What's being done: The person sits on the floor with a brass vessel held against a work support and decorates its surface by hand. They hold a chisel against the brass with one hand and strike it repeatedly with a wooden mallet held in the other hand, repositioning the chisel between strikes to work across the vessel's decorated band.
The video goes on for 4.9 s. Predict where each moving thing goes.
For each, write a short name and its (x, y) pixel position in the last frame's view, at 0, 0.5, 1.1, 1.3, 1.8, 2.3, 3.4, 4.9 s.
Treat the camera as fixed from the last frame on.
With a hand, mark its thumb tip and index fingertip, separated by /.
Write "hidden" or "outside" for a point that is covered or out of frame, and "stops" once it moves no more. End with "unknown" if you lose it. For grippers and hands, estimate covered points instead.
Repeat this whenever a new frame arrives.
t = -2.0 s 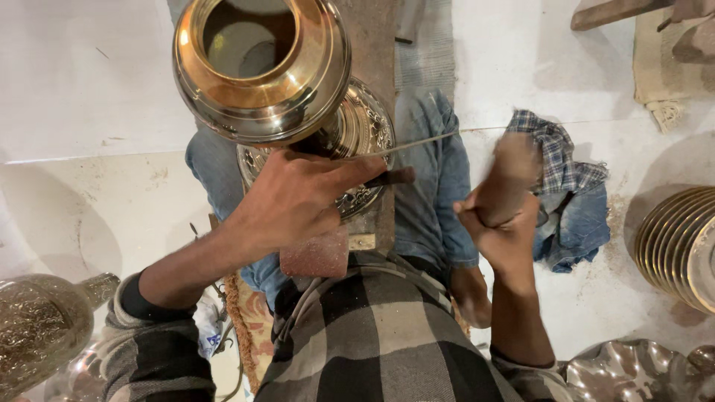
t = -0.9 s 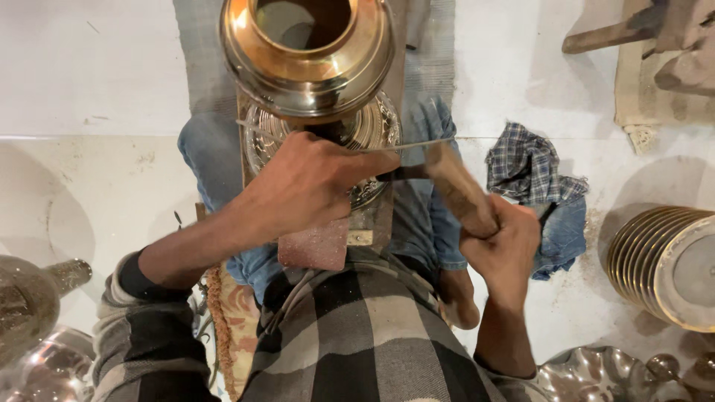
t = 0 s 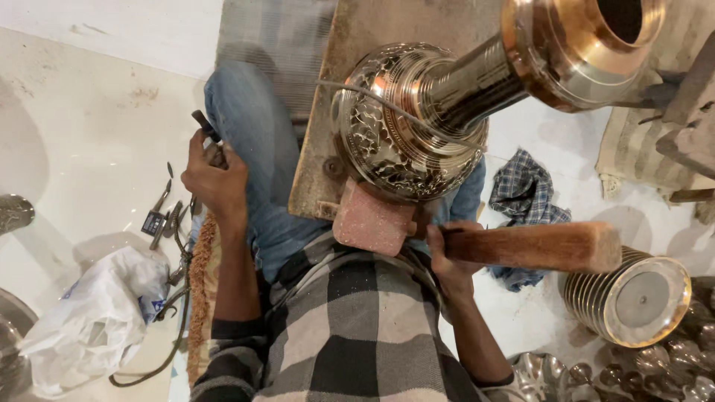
dark-handled engraving chisel: (211, 134) (314, 112) (383, 183) (368, 213) (363, 232) (369, 230) (387, 226) (385, 228)
wooden mallet stick: (520, 246) (542, 257) (522, 276) (475, 258) (456, 300) (532, 378) (540, 342) (490, 278)
left hand: (227, 141)/(207, 121) (322, 133)/(320, 95) (350, 168)/(384, 166) (337, 178)/(379, 199) (339, 186)/(372, 221) (333, 187)/(374, 216) (359, 177)/(388, 205) (360, 181)/(391, 213)
right hand: (429, 219)/(452, 213) (411, 258)/(428, 251) (419, 271)/(430, 269) (416, 270)/(422, 271) (450, 276)/(464, 283) (460, 279)/(476, 293) (478, 268)/(516, 275) (462, 261)/(489, 266)

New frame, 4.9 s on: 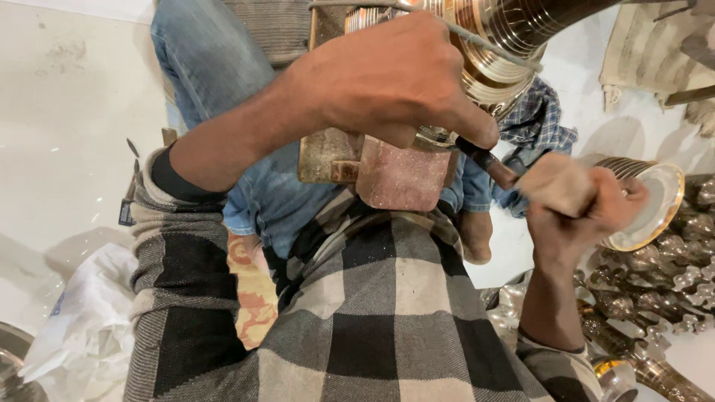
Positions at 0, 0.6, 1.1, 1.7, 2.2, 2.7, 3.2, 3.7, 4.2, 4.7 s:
dark-handled engraving chisel: (477, 154) (488, 143) (493, 144) (506, 135) (507, 131) (516, 128) (521, 124) (523, 125) (522, 123) (548, 122)
wooden mallet stick: (564, 190) (581, 172) (569, 182) (550, 165) (651, 211) (664, 212) (594, 170) (665, 200) (590, 170) (647, 174)
left hand: (438, 108)/(485, 137) (438, 100)/(483, 117) (447, 96)/(505, 122) (446, 103)/(512, 118) (455, 98)/(524, 108) (457, 88)/(536, 104) (463, 82)/(542, 97) (463, 80)/(537, 103) (459, 84)/(539, 102) (483, 81)/(573, 99)
right hand: (531, 179)/(563, 179) (520, 176)/(531, 181) (546, 170)/(569, 173) (535, 172)/(547, 171) (584, 177)/(618, 180) (582, 166)/(608, 156) (566, 158)/(599, 146) (579, 154)/(631, 136) (570, 166)/(597, 162) (558, 161)/(576, 160)

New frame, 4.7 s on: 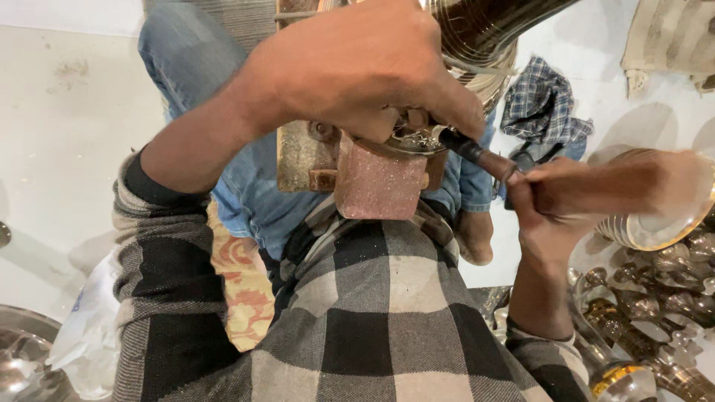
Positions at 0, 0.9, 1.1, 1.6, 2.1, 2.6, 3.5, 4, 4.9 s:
dark-handled engraving chisel: (466, 148) (457, 131) (476, 133) (491, 132) (502, 130) (506, 133) (505, 135) (501, 137) (511, 131)
wooden mallet stick: (609, 190) (546, 175) (549, 155) (574, 170) (584, 170) (657, 207) (654, 221) (604, 210) (591, 206)
left hand: (401, 106)/(487, 125) (395, 105)/(483, 109) (410, 102)/(485, 107) (427, 121)/(506, 110) (435, 107)/(522, 107) (445, 114)/(532, 112) (447, 98)/(504, 111) (442, 96)/(503, 114) (444, 81)/(529, 105)
right hand: (518, 173)/(535, 173) (523, 183)/(549, 177) (503, 162)/(504, 155) (592, 165)/(624, 161) (557, 159)/(589, 165) (551, 146)/(575, 176) (557, 159)/(611, 147) (548, 163)/(586, 165) (525, 159)/(546, 162)

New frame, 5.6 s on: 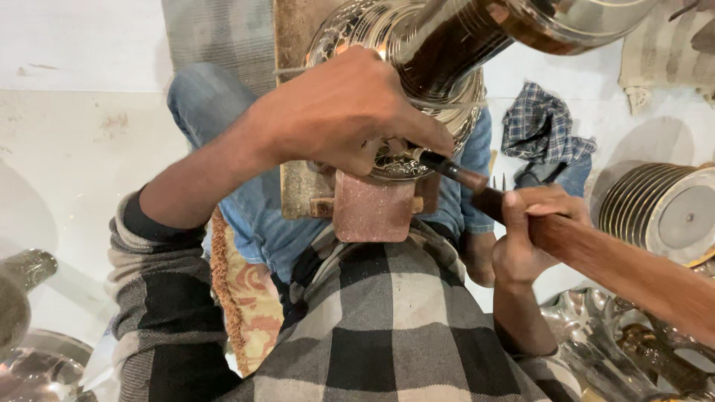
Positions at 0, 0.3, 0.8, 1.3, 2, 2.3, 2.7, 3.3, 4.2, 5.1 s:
dark-handled engraving chisel: (442, 166) (440, 163) (463, 135) (459, 157) (460, 159) (466, 159) (468, 159) (472, 158) (465, 161) (247, 158)
wooden mallet stick: (609, 260) (562, 218) (564, 242) (485, 170) (586, 211) (565, 185) (537, 183) (543, 202) (538, 189) (527, 129)
left hand: (391, 146)/(457, 146) (377, 151)/(441, 142) (413, 127)/(470, 112) (398, 125)/(478, 136) (403, 130)/(480, 142) (404, 124)/(486, 140) (405, 123)/(484, 139) (415, 130)/(486, 140) (420, 135)/(482, 147) (269, 171)/(251, 149)
right hand: (502, 193)/(529, 196) (504, 194)/(531, 203) (443, 200)/(460, 198) (464, 206)/(477, 203) (522, 192)/(539, 199) (516, 191)/(536, 197) (516, 192)/(548, 181) (511, 184)/(528, 192) (511, 199)/(522, 192) (451, 164)/(475, 117)

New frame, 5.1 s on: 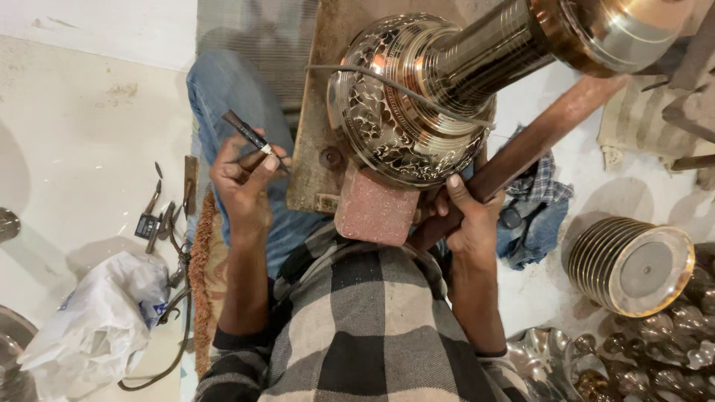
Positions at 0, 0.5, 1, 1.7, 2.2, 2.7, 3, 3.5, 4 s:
dark-handled engraving chisel: (256, 140) (337, 138) (376, 153) hidden hidden hidden hidden hidden hidden
wooden mallet stick: (520, 156) (511, 124) (578, 252) (348, 181) (404, 181) (355, 193) (402, 181) (375, 182) (364, 183)
left hand: (275, 156)/(261, 133) (351, 167)/(342, 128) (389, 149)/(382, 135) (360, 177)/(378, 173) (361, 190)/(384, 180) (380, 191)/(385, 166) (364, 188)/(380, 168) (372, 183)/(383, 166) (351, 183)/(370, 170)
right hand: (448, 177)/(474, 140) (477, 130)/(476, 101) (477, 200)/(494, 199) (536, 244)/(527, 186) (549, 227)/(551, 190) (533, 217)/(541, 176) (546, 218)/(552, 190) (525, 206)/(553, 181) (508, 221)/(533, 184)

